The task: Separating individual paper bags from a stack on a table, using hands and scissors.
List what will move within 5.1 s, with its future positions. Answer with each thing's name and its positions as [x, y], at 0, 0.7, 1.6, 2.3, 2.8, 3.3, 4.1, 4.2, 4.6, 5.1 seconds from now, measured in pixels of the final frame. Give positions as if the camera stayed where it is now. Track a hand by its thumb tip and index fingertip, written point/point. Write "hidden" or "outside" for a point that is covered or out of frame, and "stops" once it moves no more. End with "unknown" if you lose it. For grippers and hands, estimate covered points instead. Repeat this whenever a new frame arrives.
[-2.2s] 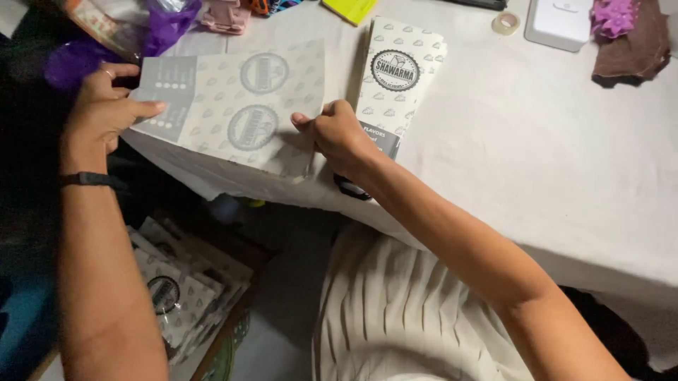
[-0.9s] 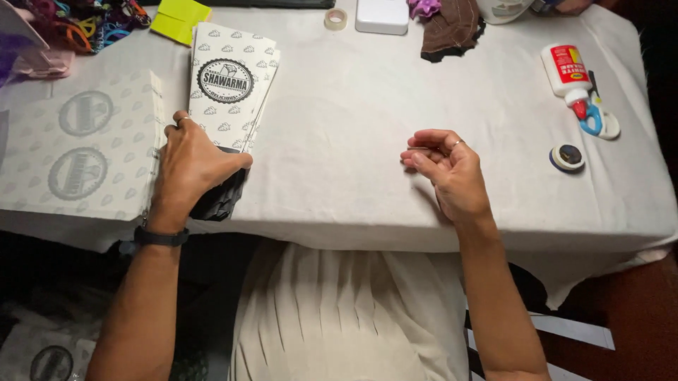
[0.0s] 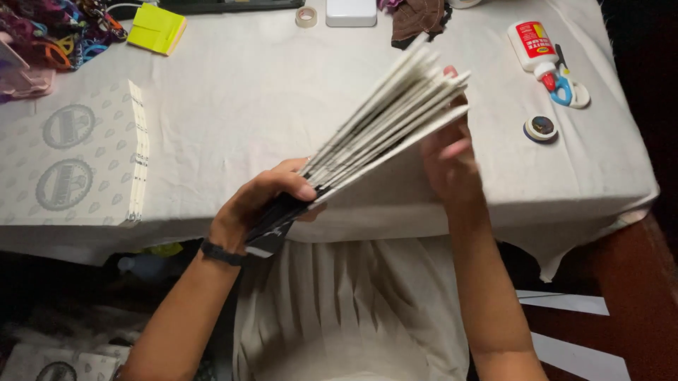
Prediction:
thick stack of folded shawarma bags: [355, 148] [301, 153] [284, 92] stops
thin bundle of nested shawarma bags: hidden hidden hidden [320, 133] [358, 160] [360, 164] [372, 166] [386, 161] [413, 155] [423, 159]
blue and white scissors: [566, 83] [566, 83] [566, 83] [566, 83] [566, 83] [566, 83] [566, 83] [566, 83] [578, 95] [581, 186]
left hand: [314, 194]/[325, 184] [256, 184]/[265, 172] [283, 128]/[253, 72] [295, 152]/[286, 122] [339, 197]/[334, 144] [345, 201]/[344, 150] [364, 200]/[377, 146] [375, 195]/[391, 143] [400, 187]/[415, 137] [417, 192]/[428, 140]
right hand: [471, 125]/[449, 68] [367, 113]/[370, 103] [369, 59]/[373, 52] [398, 107]/[399, 90] [434, 151]/[442, 142] [442, 159]/[449, 150] [476, 146]/[481, 128] [558, 84]/[566, 77] [582, 109]/[606, 98] [564, 206]/[570, 197]

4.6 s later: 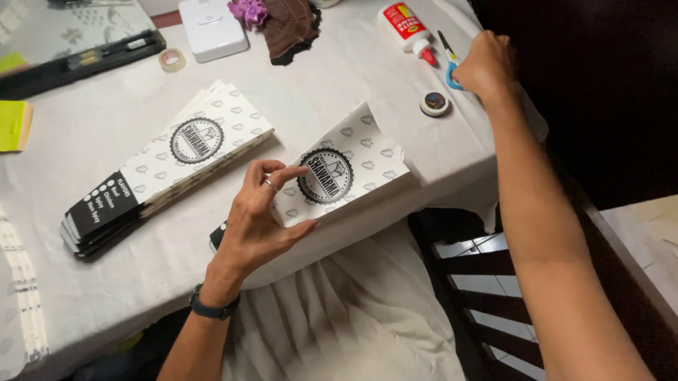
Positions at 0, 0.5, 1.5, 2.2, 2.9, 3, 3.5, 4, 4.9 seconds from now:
thin bundle of nested shawarma bags: [311, 186] [321, 190] [308, 178] [306, 179] [306, 180] [305, 180] [306, 185] [317, 191] [330, 182]
blue and white scissors: [454, 64] [477, 158] [466, 116] stops
left hand: [312, 221]/[305, 170] [327, 224]/[316, 171] [304, 192]/[301, 192] [297, 195]/[298, 191] [307, 214]/[283, 177] [304, 211]/[284, 184] [302, 215]/[285, 159] [306, 214]/[288, 164] [197, 212]/[212, 199]
right hand: [462, 76]/[478, 60] [471, 181]/[473, 169] [393, 178]/[399, 176] [388, 178]/[391, 173] [390, 172]/[384, 160] [369, 190]/[369, 176] [383, 150]/[388, 119] [389, 174]/[391, 155] [407, 164]/[411, 147]

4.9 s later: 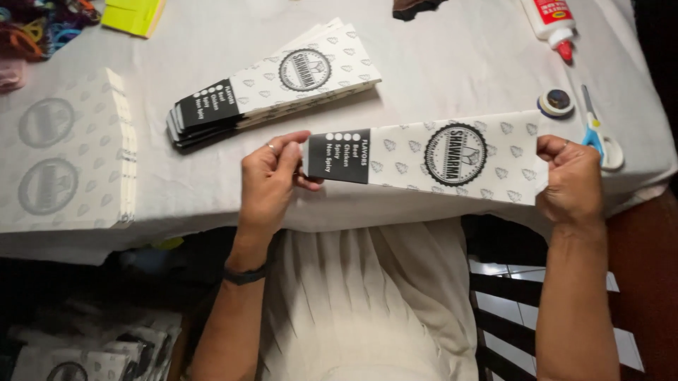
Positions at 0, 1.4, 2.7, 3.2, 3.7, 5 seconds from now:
thin bundle of nested shawarma bags: [426, 157] [414, 158] [477, 274] [469, 277] [470, 282] [460, 286]
blue and white scissors: [595, 130] [590, 134] [559, 335] [557, 339] [547, 336] [535, 336]
left hand: [297, 145]/[311, 137] [448, 185]/[431, 160] [512, 301]/[485, 253] [509, 304]/[477, 245] [513, 307]/[477, 239] [498, 313]/[468, 249]
right hand: [508, 164]/[518, 147] [587, 155]/[610, 150] [552, 356]/[558, 351] [547, 353]/[556, 352] [537, 350]/[545, 351] [526, 344]/[535, 350]

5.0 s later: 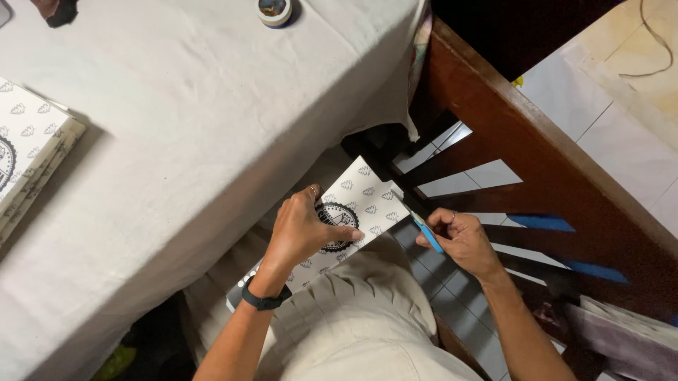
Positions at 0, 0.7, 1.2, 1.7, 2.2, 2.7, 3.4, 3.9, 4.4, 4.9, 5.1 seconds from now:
thin bundle of nested shawarma bags: [322, 237] [330, 242] [308, 233] [255, 93] [261, 60] [238, 82] [228, 96] [225, 104] [177, 152] [164, 162] [156, 164]
blue and white scissors: [420, 222] [422, 228] [407, 209] [390, 65] [392, 33] [367, 35] [350, 64] [344, 69] outside outside outside
left hand: [360, 239]/[316, 195] [368, 246]/[328, 207] [351, 236]/[301, 190] [315, 92]/[275, 62] [309, 54]/[262, 19] [288, 77]/[252, 54] [276, 91]/[245, 64] [280, 106]/[241, 61] [236, 145]/[170, 110] [194, 206]/[137, 165] [153, 181]/[146, 184]
right hand: [413, 237]/[423, 236] [413, 239]/[424, 236] [400, 225]/[410, 220] [378, 83]/[396, 80] [381, 46]/[401, 50] [364, 64]/[379, 56] [343, 82]/[359, 74] [339, 88]/[354, 80] [375, 19]/outside outside [283, 42]/[283, 35]

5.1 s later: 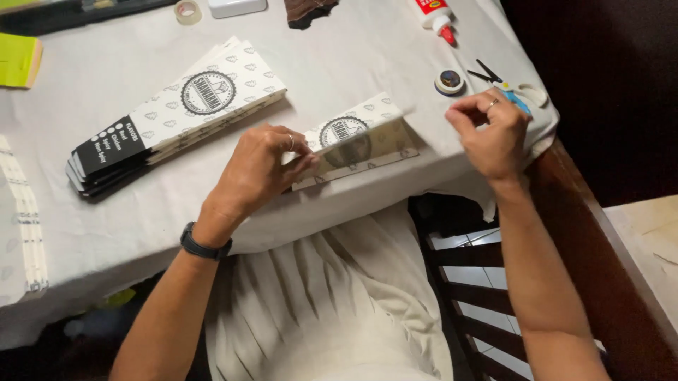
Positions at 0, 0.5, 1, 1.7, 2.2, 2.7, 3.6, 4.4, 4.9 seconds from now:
thin bundle of nested shawarma bags: [326, 150] [314, 172] [294, 172] [277, 169] [293, 164] [318, 131] [364, 72] [278, 156] [357, 210]
single shawarma paper bag: hidden hidden hidden hidden [276, 135] [281, 143] [239, 120] stops
left hand: [317, 161]/[309, 161] [292, 162]/[281, 164] [272, 163]/[254, 168] [273, 162]/[258, 136] [263, 136]/[260, 129] [268, 127]/[267, 144] [280, 101]/[219, 63] [277, 147]/[265, 143] [249, 104]/[242, 99]
right hand: [449, 110]/[454, 106] [373, 122]/[378, 98] [354, 110]/[361, 112] [294, 136]/[293, 132] [311, 148]/[312, 157] unknown

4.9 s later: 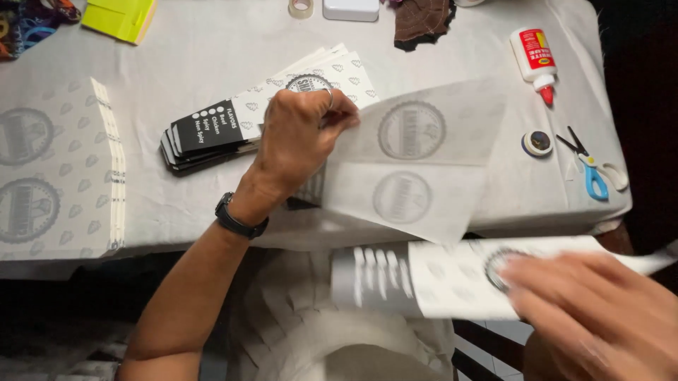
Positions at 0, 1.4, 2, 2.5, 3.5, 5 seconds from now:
thin bundle of nested shawarma bags: [477, 277] [406, 222] [449, 274] [434, 281] [410, 239] [415, 284]
single shawarma paper bag: hidden hidden [392, 142] [385, 157] stops
left hand: [360, 124]/[357, 119] [401, 219]/[391, 214] [360, 105]/[345, 106] [377, 179]/[353, 179] [404, 240]/[396, 233] [363, 148]/[357, 161]
right hand: [525, 326]/[511, 291] [423, 218]/[431, 204] [490, 336]/[488, 335] [470, 285]/[466, 283] [430, 227]/[431, 226] [450, 293]/[454, 304]

